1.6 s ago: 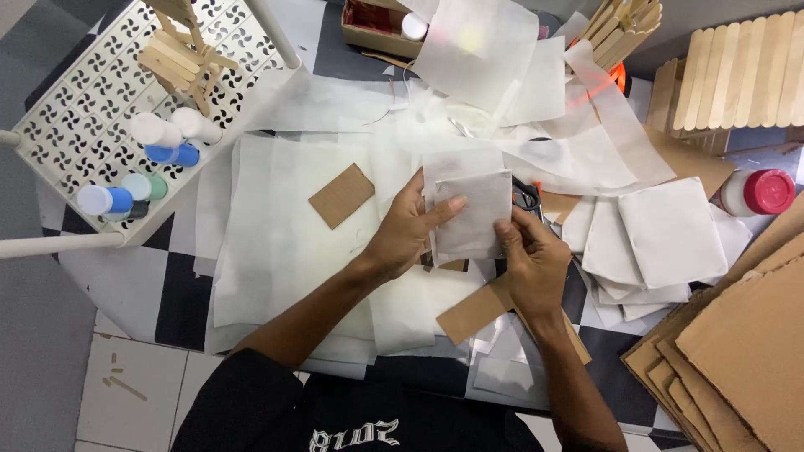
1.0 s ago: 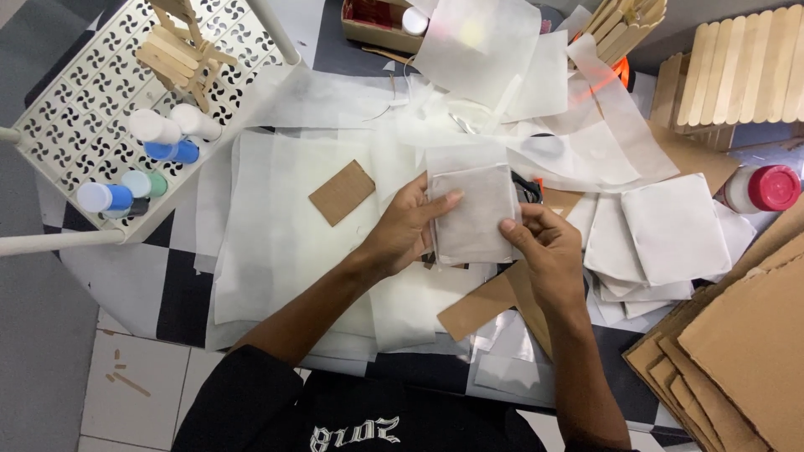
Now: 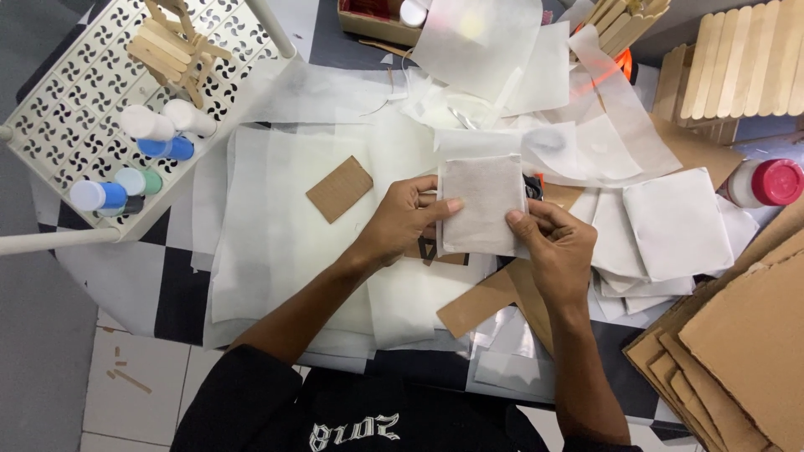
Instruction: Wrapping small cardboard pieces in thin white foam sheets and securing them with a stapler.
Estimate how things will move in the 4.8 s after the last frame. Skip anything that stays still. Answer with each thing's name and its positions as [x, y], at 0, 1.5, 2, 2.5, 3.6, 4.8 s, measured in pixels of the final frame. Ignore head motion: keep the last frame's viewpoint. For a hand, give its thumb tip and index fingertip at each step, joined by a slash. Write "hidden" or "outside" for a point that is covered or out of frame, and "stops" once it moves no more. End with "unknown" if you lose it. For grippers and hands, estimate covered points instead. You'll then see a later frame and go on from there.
foam-wrapped cardboard square: [482, 203] [672, 189] [660, 190] [788, 244] [653, 239] [591, 201]
large irregular white foam sheet: [565, 153] [565, 153] [565, 153] [565, 153] [607, 163] [461, 122]
small white foam piece: [479, 144] [421, 234] stops
rounded white foam sheet: [476, 44] [476, 44] [448, 37] [422, 127] [391, 90] [391, 90]
rectangular white foam sheet: [603, 149] hidden hidden [720, 224] [588, 260] [521, 223]
left hand: [466, 200]/[468, 187] [423, 127]/[414, 111] [407, 51]/[415, 25] [382, 111]/[389, 87] [572, 152]/[549, 159] [396, 64]/[448, 43]
right hand: [509, 209]/[514, 199] [693, 204]/[708, 202] [684, 203]/[696, 201] outside [678, 238]/[667, 225] [621, 204]/[623, 200]

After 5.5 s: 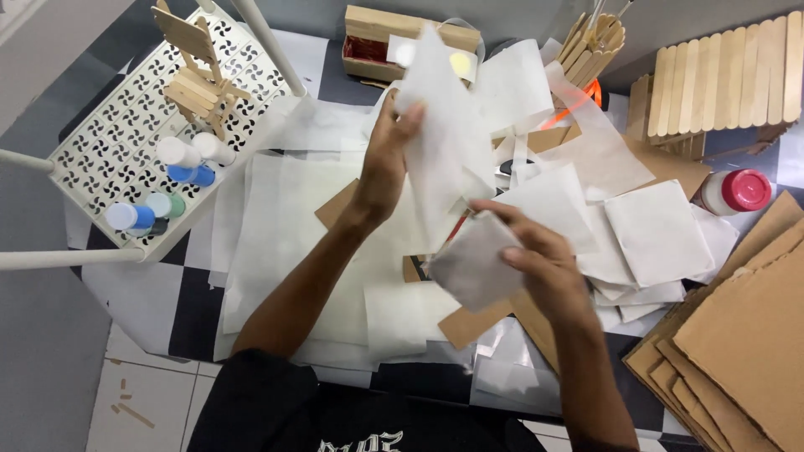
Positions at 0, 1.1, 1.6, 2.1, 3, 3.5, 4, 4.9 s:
foam-wrapped cardboard square: [477, 260] [489, 152] [480, 142] [505, 134] [473, 126] [498, 140] [449, 147] [465, 268]
large irregular white foam sheet: hidden [436, 68] [506, 58] [444, 64] [450, 71] [494, 79] [425, 90] [459, 186]
left hand: [425, 95]/[431, 96] [461, 138]/[463, 99] [454, 122]/[459, 109] [408, 96]/[443, 102] [439, 122]/[432, 100] [453, 115]/[488, 155] [432, 166]/[430, 148] [451, 252]/[447, 260]
right hand: [505, 258]/[496, 253] [519, 151]/[517, 138] [512, 147]/[551, 116] [530, 159]/[544, 160] [501, 160]/[494, 143] [510, 166]/[492, 165] [441, 202]/[446, 180] [510, 153]/[549, 121]

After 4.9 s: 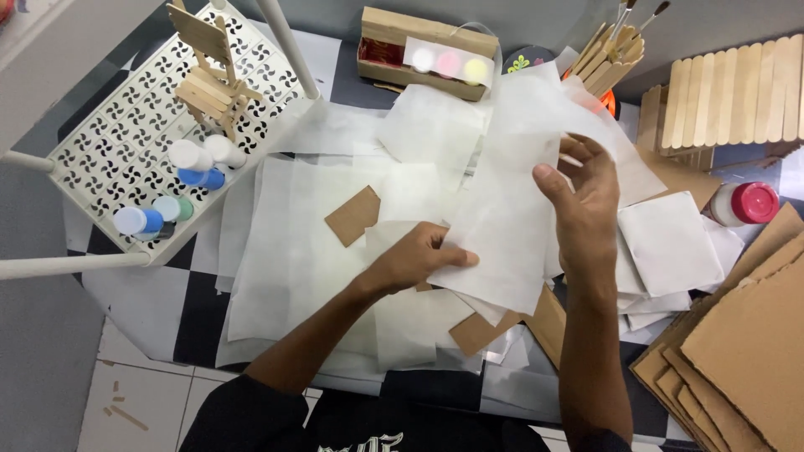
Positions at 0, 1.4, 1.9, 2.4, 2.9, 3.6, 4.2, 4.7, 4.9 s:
foam-wrapped cardboard square: [484, 279] [451, 158] [432, 156] [437, 155] [439, 153] [440, 153] [438, 158] [434, 173] [437, 173]
large irregular white foam sheet: [505, 207] [448, 142] [430, 133] [433, 136] [435, 134] [436, 140] [429, 138] [425, 150] [426, 150]
left hand: [470, 262]/[465, 269] [450, 198]/[446, 178] [434, 194]/[425, 172] [441, 196]/[431, 174] [445, 193]/[439, 183] [425, 185]/[417, 164] [396, 170]/[401, 159] stops
right hand: [537, 167]/[575, 134] [498, 181]/[513, 153] [463, 202]/[459, 207] [457, 200]/[459, 202] [462, 201]/[464, 198] [471, 206]/[468, 190] [460, 210]/[459, 189] [470, 197]/[475, 191] [475, 196]/[480, 190]

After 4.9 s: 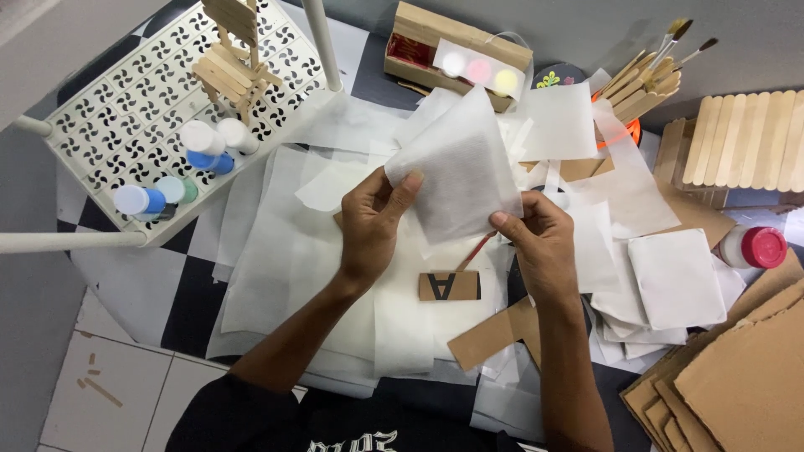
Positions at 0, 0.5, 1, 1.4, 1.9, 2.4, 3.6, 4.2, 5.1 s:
foam-wrapped cardboard square: [459, 186] [462, 177] [461, 172] stops
left hand: [418, 177]/[423, 168] [481, 227]/[456, 233] [477, 213]/[453, 215] [472, 210]/[452, 206] [469, 219]/[456, 201] [461, 211]/[454, 208] [449, 210]/[450, 206] [449, 217]/[443, 224] [450, 212]/[442, 230]
right hand: [494, 213]/[499, 206] [503, 209]/[509, 201] [508, 209]/[513, 198] [492, 221]/[507, 195] [495, 215]/[508, 200] [491, 219]/[508, 198] [485, 215]/[484, 219] stops

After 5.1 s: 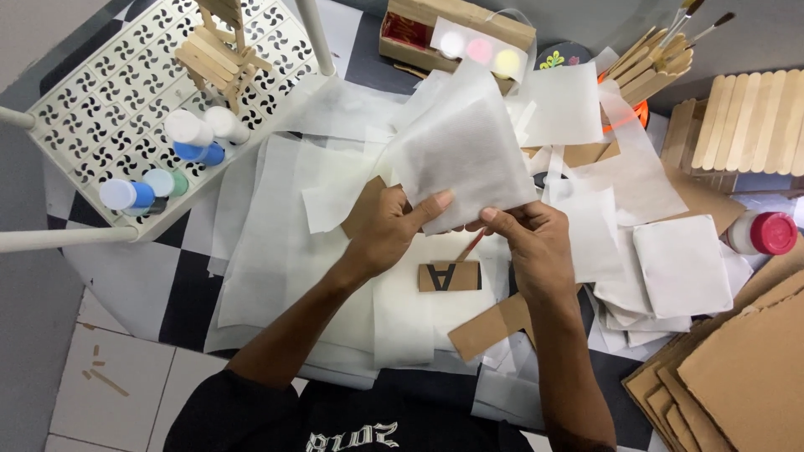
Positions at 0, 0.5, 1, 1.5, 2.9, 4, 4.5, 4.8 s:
foam-wrapped cardboard square: [457, 157] [424, 138] [425, 143] [434, 143] [445, 168] [449, 158] [451, 166] [452, 166]
large irregular white foam sheet: [450, 143] [419, 128] [423, 130] [430, 133] [430, 147] [439, 141] [442, 148] [442, 149]
rectangular white foam sheet: [590, 234] [590, 234] [669, 247] [710, 257] [615, 242] stops
metal stapler with orange tip: hidden hidden [553, 239] [591, 249] [499, 241] [512, 230] [517, 236] [521, 239]
left hand: [449, 203]/[440, 222] [433, 194]/[412, 209] [433, 201]/[418, 202] [445, 193]/[383, 211] [462, 209]/[452, 205] [452, 205]/[441, 195] [448, 212]/[443, 205] [452, 214]/[446, 205]
right hand: [480, 209]/[485, 204] [490, 210]/[496, 202] [563, 228]/[569, 214] [573, 258]/[589, 258] [481, 211]/[485, 232] [515, 204]/[494, 214] [507, 204]/[494, 219] [510, 208]/[499, 222]

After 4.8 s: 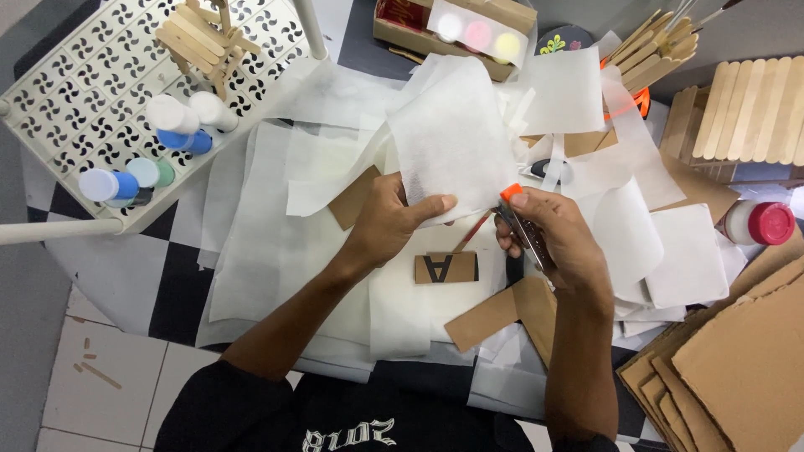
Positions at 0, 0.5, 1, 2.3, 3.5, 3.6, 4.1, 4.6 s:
foam-wrapped cardboard square: [452, 153] [452, 164] stops
large irregular white foam sheet: [442, 134] [442, 142] [446, 147] stops
right hand: [512, 196]/[500, 210] [502, 199]/[498, 225] [505, 196]/[495, 220] [500, 209]/[496, 231] [503, 200]/[490, 224] [506, 197]/[491, 223] [502, 196]/[488, 221] [501, 200]/[494, 222]

